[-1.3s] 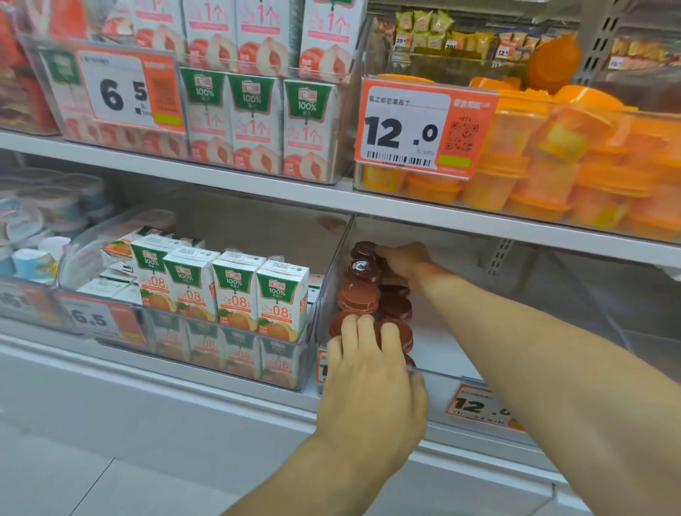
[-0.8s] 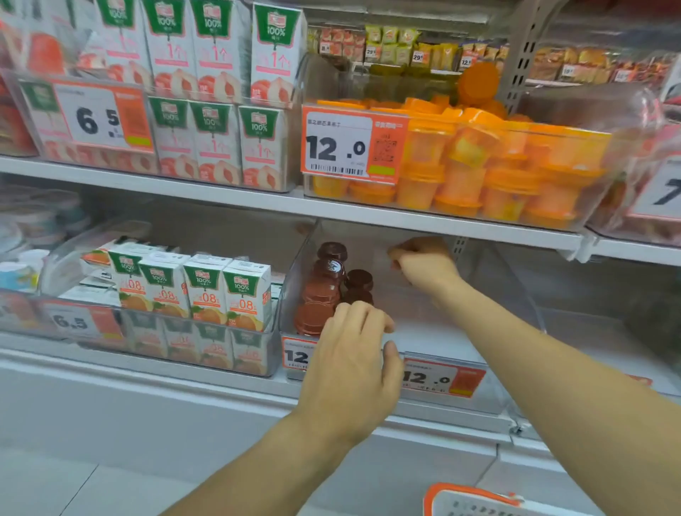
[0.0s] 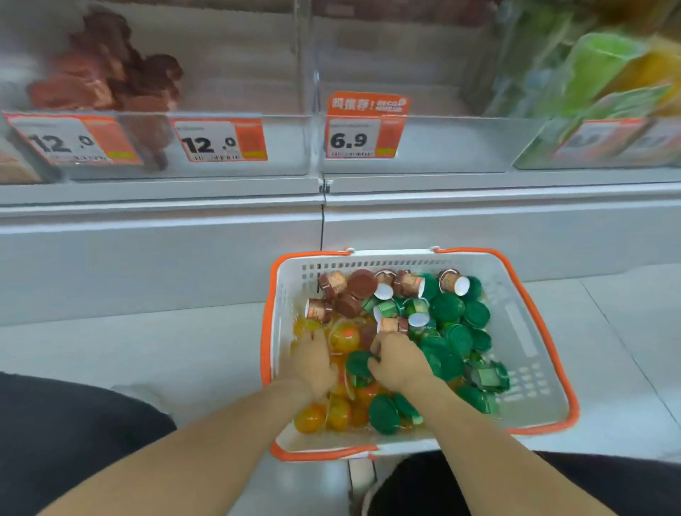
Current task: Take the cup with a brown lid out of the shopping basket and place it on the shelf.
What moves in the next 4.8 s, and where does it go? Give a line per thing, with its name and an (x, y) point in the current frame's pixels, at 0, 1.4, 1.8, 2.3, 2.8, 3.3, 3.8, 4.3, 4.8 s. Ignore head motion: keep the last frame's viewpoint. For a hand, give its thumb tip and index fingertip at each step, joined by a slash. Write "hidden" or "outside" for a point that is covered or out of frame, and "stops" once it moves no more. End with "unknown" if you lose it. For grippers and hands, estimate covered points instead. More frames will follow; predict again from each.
brown-lidded pudding cup: (392, 326) (388, 305) (389, 310) (330, 191) (124, 58) (111, 98) (123, 102) stops
brown-lidded pudding cup: (317, 310) (319, 303) (324, 297) (261, 264) (106, 160) (77, 163) (92, 138) (37, 53) (141, 70)
left hand: (330, 361)/(325, 341) (343, 327)/(315, 292) (336, 303)/(320, 291) (265, 276)/(269, 251) (124, 171)/(131, 153) (76, 134)/(103, 151) (93, 120)/(101, 104) (87, 74)/outside (107, 125)/(55, 51)
right hand: (372, 359)/(373, 354) (376, 323)/(381, 299) (375, 325)/(380, 299) (332, 177)/(325, 192) (111, 57)/(139, 50) (119, 98)/(125, 97) (128, 99)/(151, 114) (42, 39)/(70, 63) (136, 67)/(150, 77)

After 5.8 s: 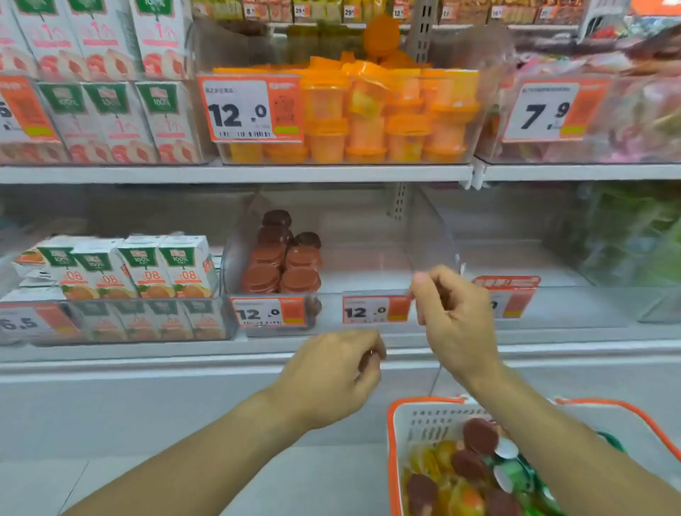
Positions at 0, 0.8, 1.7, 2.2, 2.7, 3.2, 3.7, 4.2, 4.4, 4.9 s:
brown-lidded pudding cup: hidden (550, 449) (515, 404) (369, 263) (312, 236) (307, 243) stops
brown-lidded pudding cup: (422, 493) (419, 484) (455, 421) (328, 349) (302, 325) (309, 329) (287, 289) (342, 220) (338, 220) (308, 226)
left hand: (375, 354)/(381, 355) outside/(428, 467) (470, 443)/(462, 417) (364, 371)/(336, 347) (339, 345)/(315, 320) (343, 350)/(320, 321) (322, 305)/(285, 275) (320, 296)/(297, 251) (328, 308)/(305, 266) (328, 311)/(306, 267)
right hand: (416, 273)/(414, 304) (542, 470)/(544, 441) (529, 392)/(488, 378) (358, 270)/(372, 244) (301, 239)/(311, 237) (303, 240)/(309, 240) (283, 226)/(286, 235) (332, 239)/(342, 212) (325, 224)/(336, 215) (308, 218)/(308, 222)

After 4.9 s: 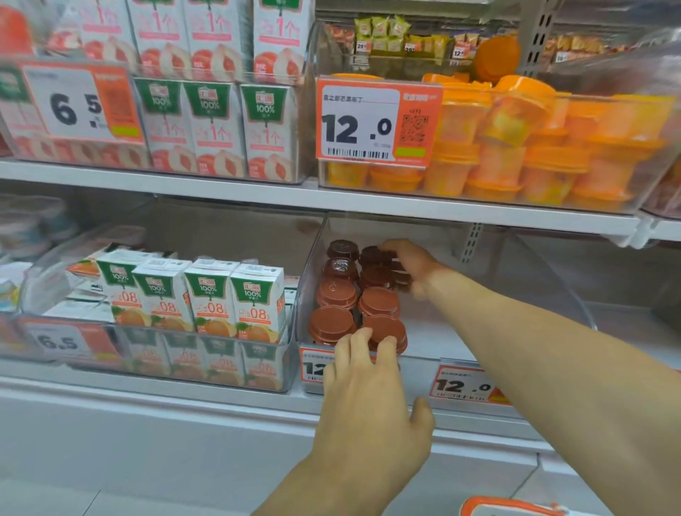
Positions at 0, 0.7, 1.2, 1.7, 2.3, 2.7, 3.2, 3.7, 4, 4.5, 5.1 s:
brown-lidded pudding cup: outside outside outside outside outside outside (605, 503) (461, 311) (407, 294) (336, 298) (333, 303)
brown-lidded pudding cup: outside outside outside outside outside outside (461, 460) (397, 392) (366, 349) (329, 376) (373, 347)
left hand: (424, 379)/(395, 315) (421, 370)/(417, 331) outside outside outside outside (513, 481)/(464, 469) (450, 412)/(403, 383) (420, 376)/(377, 335) (372, 403)/(339, 370) (416, 380)/(378, 339)
right hand: (378, 249)/(377, 253) (442, 235)/(438, 249) outside outside outside outside outside/(562, 440) (461, 297)/(452, 297) (397, 296)/(407, 276) (326, 305)/(340, 275) (368, 351)/(371, 334)

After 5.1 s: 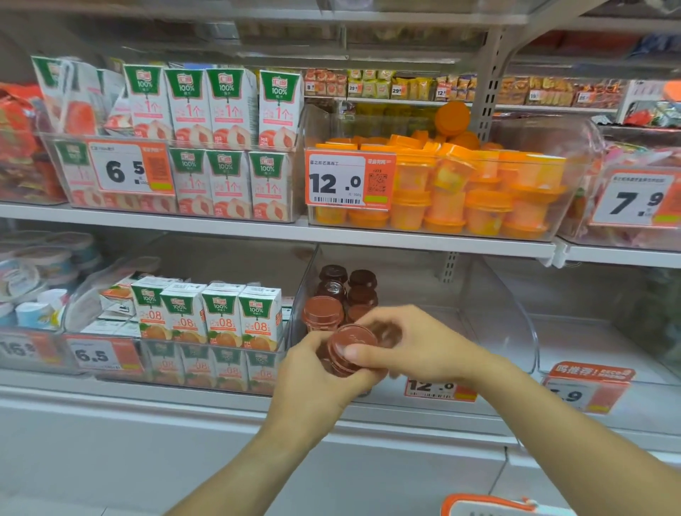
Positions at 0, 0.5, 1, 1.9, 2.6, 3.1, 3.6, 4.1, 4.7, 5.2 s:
brown-lidded pudding cup: (351, 349) (369, 321) stops
brown-lidded pudding cup: outside outside outside outside outside (520, 416) (385, 292) (364, 294) stops
brown-lidded pudding cup: outside outside outside outside outside (485, 472) (408, 399) (394, 383) (419, 302) (378, 275)
left hand: (384, 373)/(356, 343) (373, 359)/(354, 341) (422, 421)/(419, 435) outside outside (525, 472)/(488, 444) (449, 397)/(411, 385) (436, 383)/(401, 366) (436, 341)/(417, 305) (410, 342)/(407, 336)
right hand: (345, 350)/(350, 339) (370, 313)/(373, 320) (462, 334)/(466, 352) outside outside (537, 433)/(494, 397) (381, 309)/(389, 276) (386, 307)/(376, 272) (426, 296)/(416, 302) (390, 267)/(382, 276)

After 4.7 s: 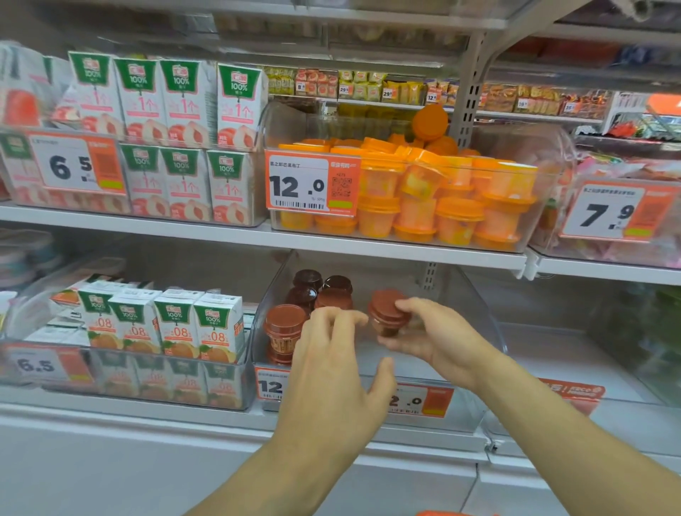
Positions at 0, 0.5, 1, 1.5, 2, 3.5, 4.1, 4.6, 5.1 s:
brown-lidded pudding cup: (388, 312) (352, 282) (338, 282) stops
brown-lidded pudding cup: outside outside outside outside outside (420, 415) (315, 289) (289, 286) (293, 294)
left hand: (396, 358)/(378, 319) (370, 358)/(367, 351) (365, 360)/(361, 355) (403, 389)/(410, 392) outside (432, 450)/(434, 380) (302, 361)/(291, 310) (310, 367)/(296, 317) (313, 366)/(296, 315)
right hand: (394, 306)/(386, 313) (363, 274)/(355, 283) (342, 273)/(342, 283) (422, 289)/(425, 311) outside (435, 448)/(430, 387) (323, 289)/(312, 265) (299, 276)/(295, 274) (302, 284)/(297, 287)

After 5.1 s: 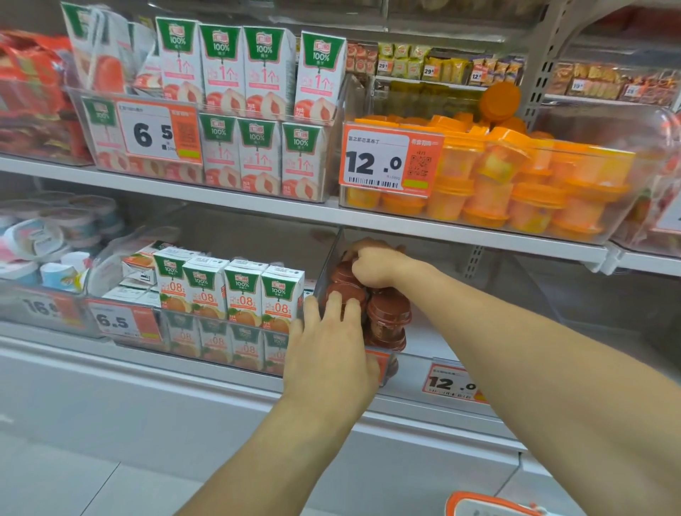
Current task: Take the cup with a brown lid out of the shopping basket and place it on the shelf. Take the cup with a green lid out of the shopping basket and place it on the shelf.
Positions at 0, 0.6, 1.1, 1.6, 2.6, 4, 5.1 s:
green-lidded pudding cup: hidden hidden hidden hidden outside (407, 367) (407, 367)
green-lidded pudding cup: outside outside outside outside outside (482, 310) (420, 341)
left hand: (376, 343)/(358, 293) (395, 334)/(397, 317) outside outside outside/(595, 502) (508, 378)/(473, 322) (503, 448)/(478, 412)
right hand: (357, 263)/(349, 266) (380, 251)/(368, 254) outside outside outside/(641, 467) (481, 301)/(472, 308) (420, 336)/(428, 348)

